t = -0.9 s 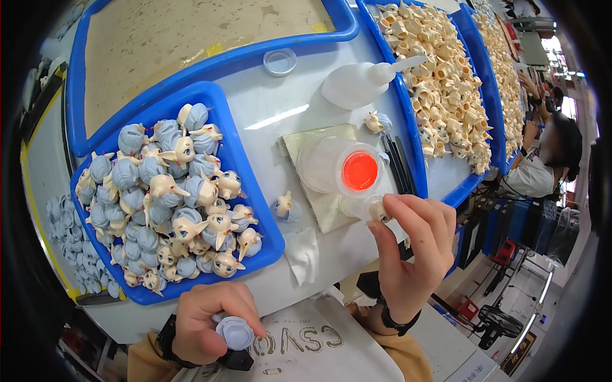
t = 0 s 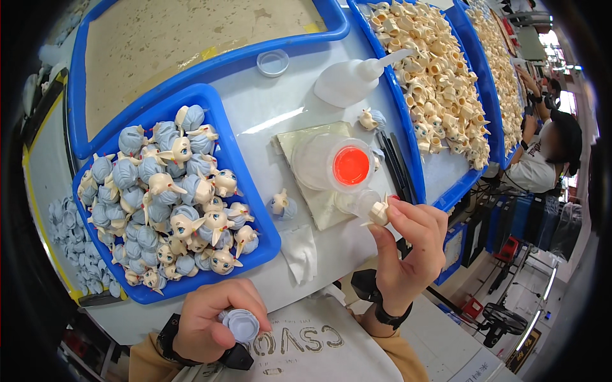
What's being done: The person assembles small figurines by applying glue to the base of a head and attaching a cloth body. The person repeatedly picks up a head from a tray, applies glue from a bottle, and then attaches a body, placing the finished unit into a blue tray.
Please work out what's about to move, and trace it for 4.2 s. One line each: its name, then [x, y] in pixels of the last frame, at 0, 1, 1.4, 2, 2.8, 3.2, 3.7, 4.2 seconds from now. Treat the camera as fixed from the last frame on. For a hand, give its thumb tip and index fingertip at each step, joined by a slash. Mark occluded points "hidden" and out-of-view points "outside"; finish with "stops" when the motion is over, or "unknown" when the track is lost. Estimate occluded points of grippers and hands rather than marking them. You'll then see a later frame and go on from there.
light blue figurine hair cap: [242, 326] [269, 331] [270, 330] [269, 321] hidden hidden hidden hidden
beige figurine head with pointed ears: [379, 213] [287, 339] [280, 334] [280, 326] hidden hidden hidden hidden
translucent glue squeeze bottle: [348, 82] [348, 82] [348, 82] [348, 82] [348, 82] [453, 139] [438, 251] [439, 253]
small light blue hair piece: [223, 316] [236, 316] [234, 316] hidden hidden hidden hidden hidden
left hand: [222, 341]/[264, 321] [281, 362]/[272, 322] [284, 363]/[270, 325] [254, 313]/[279, 317] outside unknown
right hand: [375, 225]/[393, 210] [287, 341]/[296, 331] [277, 342]/[282, 323] [265, 330]/[272, 301] [385, 117]/[400, 57] [434, 150]/[446, 120] [426, 269]/[436, 229] [436, 267]/[446, 224]

